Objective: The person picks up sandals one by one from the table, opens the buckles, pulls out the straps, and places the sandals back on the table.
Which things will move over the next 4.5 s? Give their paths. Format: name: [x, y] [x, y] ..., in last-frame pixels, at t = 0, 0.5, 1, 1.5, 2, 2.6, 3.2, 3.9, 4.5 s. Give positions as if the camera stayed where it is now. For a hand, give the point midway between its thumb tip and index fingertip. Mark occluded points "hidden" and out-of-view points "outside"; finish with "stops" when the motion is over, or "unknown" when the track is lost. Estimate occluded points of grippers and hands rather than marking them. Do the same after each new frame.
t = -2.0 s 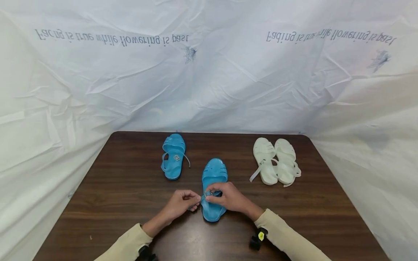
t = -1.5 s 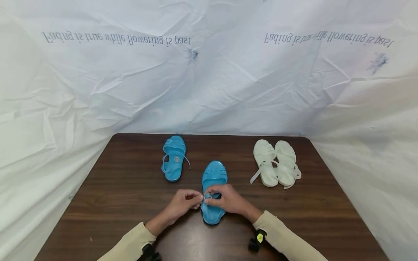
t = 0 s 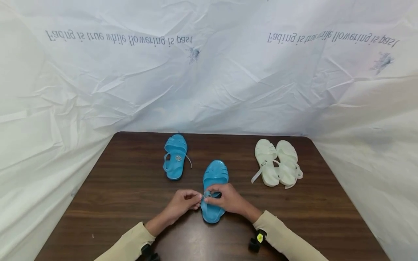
left hand: [203, 199] [205, 200] [202, 203] [203, 201] [205, 199] [203, 200] [205, 199] [211, 200] [213, 201]
right hand: [205, 200] [206, 201] [206, 201] [205, 200] [205, 200] [205, 200] [207, 200] [213, 195] [212, 196]

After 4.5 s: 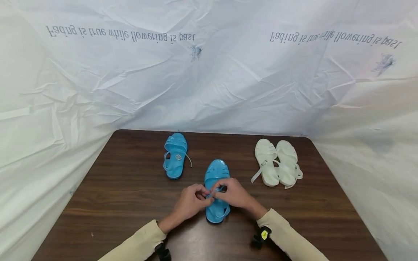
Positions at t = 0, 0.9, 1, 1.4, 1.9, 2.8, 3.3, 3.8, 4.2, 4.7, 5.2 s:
left hand: [213, 200] [211, 200] [211, 199] [202, 188] [213, 195] [215, 198] [208, 195] [208, 197] [209, 198] [207, 198] [206, 195]
right hand: [212, 195] [217, 191] [216, 191] [201, 189] [214, 190] [216, 194] [223, 193] [229, 194] [219, 187] [215, 195] [216, 187]

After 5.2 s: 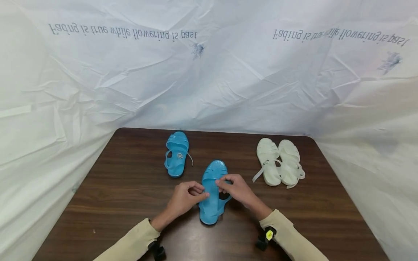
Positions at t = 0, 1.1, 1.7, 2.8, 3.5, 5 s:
blue sandal: [213, 191] [213, 192] [213, 191] [205, 174] [171, 150] [150, 155]
left hand: [207, 194] [202, 186] [206, 198] [196, 179] [158, 151] [136, 156]
right hand: [217, 186] [215, 185] [220, 207] [211, 186] [175, 157] [222, 151]

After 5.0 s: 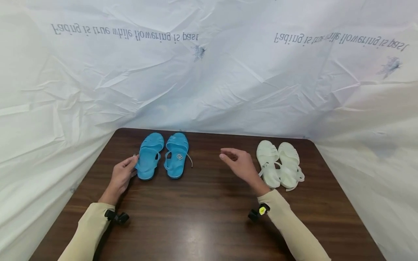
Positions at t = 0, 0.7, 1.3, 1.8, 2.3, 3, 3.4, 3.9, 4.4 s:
white sandal: [268, 163] [268, 163] [268, 163] [268, 163] [270, 164] [268, 164] [256, 164] [235, 170] [219, 185]
left hand: [136, 156] [139, 155] [191, 154] [247, 164] [268, 165] [267, 166] [256, 164] [233, 169] [216, 185]
right hand: [221, 153] [261, 153] [282, 156] [277, 164] [279, 167] [276, 161] [266, 158] [243, 166] [226, 184]

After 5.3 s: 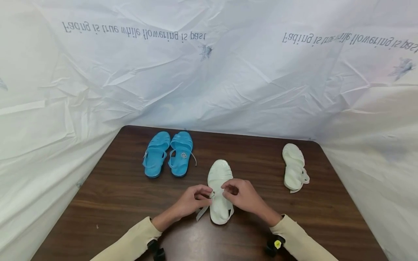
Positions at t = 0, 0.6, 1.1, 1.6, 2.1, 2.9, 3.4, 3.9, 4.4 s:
left hand: [214, 198] [210, 203] [210, 209] [208, 202] stops
right hand: [223, 193] [212, 200] [214, 204] [212, 201] stops

